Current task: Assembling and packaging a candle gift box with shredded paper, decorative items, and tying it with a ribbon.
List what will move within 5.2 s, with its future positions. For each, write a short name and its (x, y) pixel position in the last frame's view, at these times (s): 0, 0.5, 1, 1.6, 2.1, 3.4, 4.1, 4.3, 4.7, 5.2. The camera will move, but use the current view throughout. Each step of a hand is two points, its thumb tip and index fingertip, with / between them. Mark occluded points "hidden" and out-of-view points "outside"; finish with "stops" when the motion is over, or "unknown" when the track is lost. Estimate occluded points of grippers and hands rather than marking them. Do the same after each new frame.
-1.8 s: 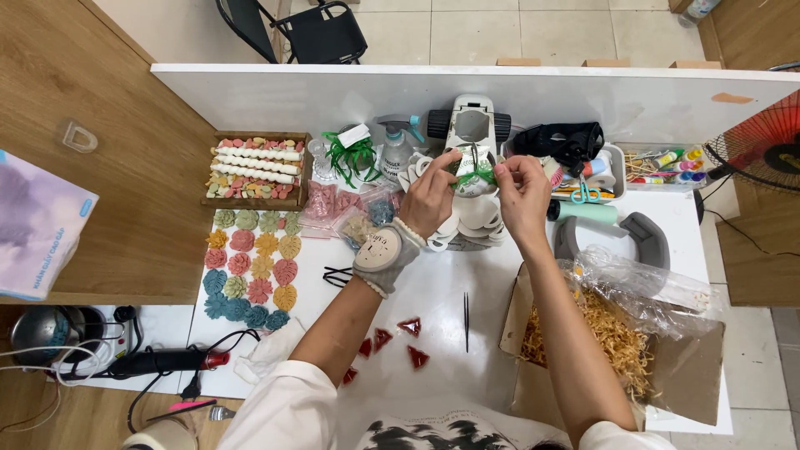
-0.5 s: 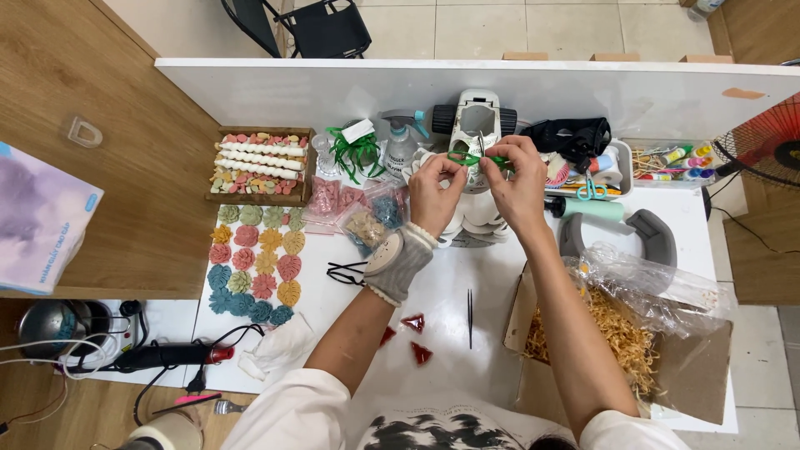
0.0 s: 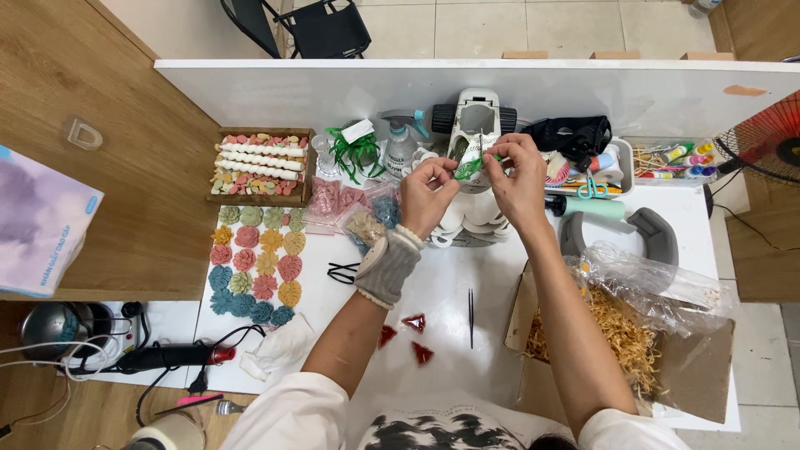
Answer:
small green and white gift box with bow: (474, 164) (482, 161) (484, 160) (477, 166) (476, 171) (446, 273) (456, 273) stops
green ribbon: (470, 166) (482, 157) (485, 157) (480, 156) (478, 160) (448, 273) (456, 278) stops
left hand: (455, 182)/(448, 187) (492, 164)/(481, 122) (487, 160)/(480, 126) (470, 155)/(467, 154) (468, 155)/(464, 156) (434, 288)/(428, 285) (382, 330)/(384, 326) (343, 349)/(344, 344) outside outside
right hand: (487, 156)/(489, 154) (503, 171)/(510, 163) (513, 197)/(519, 197) (497, 147)/(497, 149) (503, 149)/(502, 158) (656, 387)/(638, 374) (590, 408)/(573, 396) (517, 368)/(505, 365) (375, 402)/(371, 398) outside

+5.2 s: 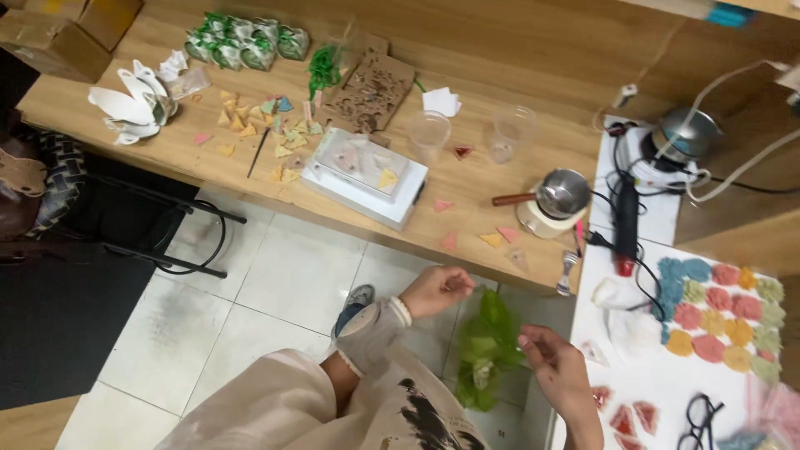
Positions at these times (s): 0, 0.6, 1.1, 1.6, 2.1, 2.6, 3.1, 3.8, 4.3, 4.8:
clear zip bag with printed instruction card: hidden hidden outside outside outside outside (261, 145) (363, 382) outside outside
left hand: (465, 289)/(466, 284) (245, 149)/(250, 140) (167, 47)/(168, 37) outside outside (153, 3)/outside (238, 113)/(263, 68) (382, 357)/(378, 350) (469, 431)/(493, 439) outside
right hand: (523, 340)/(523, 333) (358, 195)/(365, 192) (316, 146)/(319, 143) (353, 156)/(357, 152) (304, 136)/(310, 131) outside (287, 158)/(299, 161) (369, 414)/(399, 449) outside outside

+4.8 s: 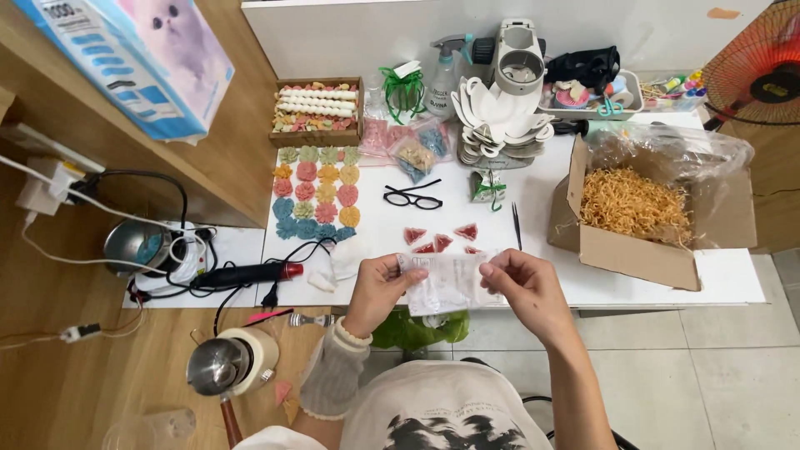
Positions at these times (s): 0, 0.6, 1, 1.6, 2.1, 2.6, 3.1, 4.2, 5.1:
clear zip bag with printed instruction card: (448, 283) (470, 205) (461, 188) (393, 301) outside outside outside (453, 304) (721, 172)
yellow triangular wax piece: (290, 408) (290, 408) (290, 408) (290, 408) (290, 408) (285, 439) outside (471, 328) hidden
left hand: (421, 272)/(423, 270) (448, 207)/(428, 200) (444, 192)/(417, 165) (375, 341)/(360, 320) outside outside outside (457, 348)/(441, 308) (690, 175)/(692, 158)
right hand: (484, 269)/(485, 276) (515, 192)/(511, 204) (520, 155)/(506, 126) (431, 220)/(409, 217) (331, 413)/(309, 415) (303, 432)/(280, 426) outside (490, 295)/(488, 256) (725, 184)/(721, 166)

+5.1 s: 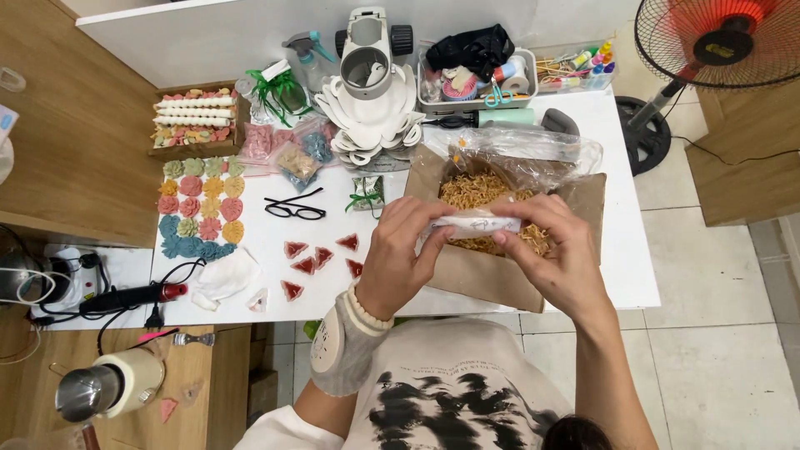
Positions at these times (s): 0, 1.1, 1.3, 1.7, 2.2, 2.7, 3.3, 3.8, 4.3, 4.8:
clear zip bag with printed instruction card: (475, 225) (493, 246) (430, 271) (392, 232) (421, 223) (452, 226) (430, 248) (428, 212) (452, 210) (414, 195)
yellow triangular wax piece: hidden hidden (429, 284) (386, 255) hidden hidden (421, 241) (414, 209) (437, 205) (406, 192)
white and green petal-fold box: (368, 114) (368, 114) (368, 114) (368, 114) (368, 114) (368, 114) (368, 114) (368, 114) (367, 105) (364, 135)
left hand: (449, 227)/(449, 208) (459, 243)/(467, 223) (407, 256)/(406, 242) (362, 261)/(312, 219) (431, 258)/(423, 203) (450, 226)/(457, 199) (425, 257)/(412, 193) (360, 160)/(360, 149) (347, 144)/(340, 131) (332, 178)/(328, 181)
right hand: (500, 231)/(497, 210) (495, 265)/(493, 240) (444, 268)/(433, 241) (394, 242)/(390, 231) (436, 245)/(432, 237) (485, 243)/(508, 209) (446, 240)/(443, 236) (429, 211)/(429, 206) (455, 209)/(454, 206) (424, 193)/(418, 182)

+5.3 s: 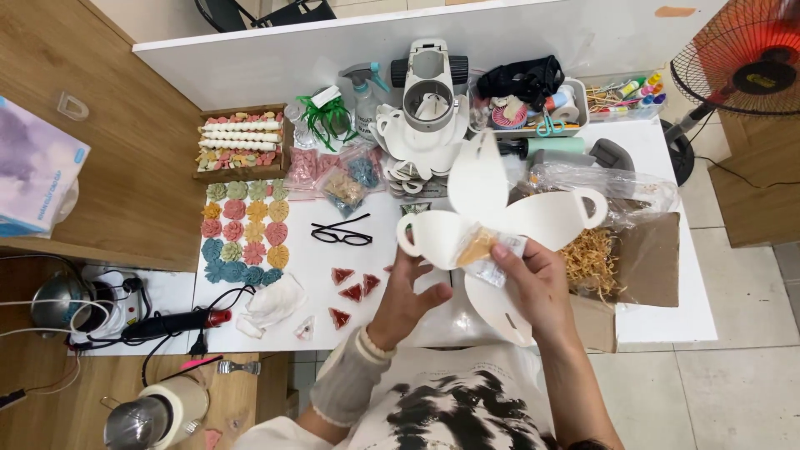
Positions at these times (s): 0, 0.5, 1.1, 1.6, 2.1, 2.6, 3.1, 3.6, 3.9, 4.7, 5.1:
clear zip bag with printed instruction card: (490, 254) (484, 241) hidden hidden hidden hidden hidden hidden hidden (520, 241) (488, 245)
yellow triangular wax piece: (475, 247) (471, 233) hidden hidden hidden hidden hidden hidden hidden (523, 255) (492, 253)
white and green petal-fold box: (488, 243) (486, 239) (441, 231) (457, 230) (477, 257) (479, 232) (479, 233) (483, 230) (498, 238) (513, 247) (486, 251)
left hand: (451, 289)/(427, 225) (471, 243)/(475, 232) (438, 233)/(437, 217) (438, 241)/(448, 192) (469, 260)/(466, 246) (476, 246)/(467, 234) (472, 248)/(468, 241) (474, 243)/(476, 233) (487, 244)/(483, 243) (482, 317)/(508, 231) (496, 296)/(485, 218)
right hand: (501, 247)/(489, 242) (494, 245)/(543, 222) (440, 328)/(465, 222) (465, 295)/(487, 213) (507, 322)/(492, 221) (526, 229)/(527, 194) (502, 242)/(487, 232) (498, 248)/(494, 236) (514, 244)/(509, 237) (555, 197)/(541, 202) (517, 201)/(507, 208)

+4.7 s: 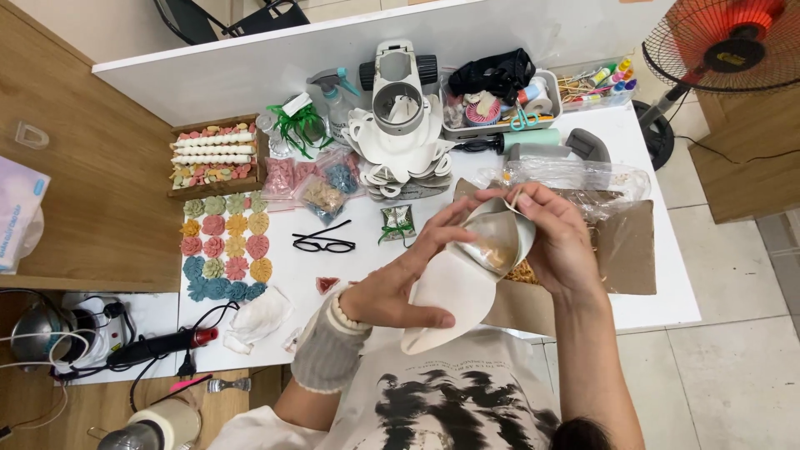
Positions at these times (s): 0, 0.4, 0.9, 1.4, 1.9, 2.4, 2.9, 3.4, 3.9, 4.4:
clear zip bag with printed instruction card: (491, 244) (464, 248) (431, 221) (438, 225) (496, 232) (543, 238) (516, 236) (487, 234) (455, 232) (449, 229)
yellow triangular wax piece: (495, 257) (468, 255) (436, 225) (441, 232) hidden hidden hidden hidden hidden hidden
white and green petal-fold box: (485, 250) (462, 254) (433, 231) (439, 235) (539, 238) (539, 246) (525, 231) (517, 232) (457, 239) (450, 236)
clump of tan shredded paper: hidden hidden hidden (553, 239) (596, 229) (593, 217) (543, 205) (500, 210) (458, 215) (451, 212)
left hand: (457, 325)/(476, 236) (472, 301)/(456, 221) (448, 268)/(421, 194) (452, 277)/(425, 200) (525, 267)/(534, 202) (529, 278)/(548, 211) (523, 279)/(549, 234) (522, 280)/(539, 229) (470, 270)/(450, 202) (462, 270)/(440, 201)
right hand: (525, 196)/(512, 201) (490, 200)/(482, 207) (559, 274)/(536, 244) (555, 231)/(562, 217) (612, 227)/(592, 217) (622, 212)/(614, 200) (529, 229)/(572, 173) (539, 234)/(562, 177) (585, 238)/(581, 236) (531, 210)/(547, 222)

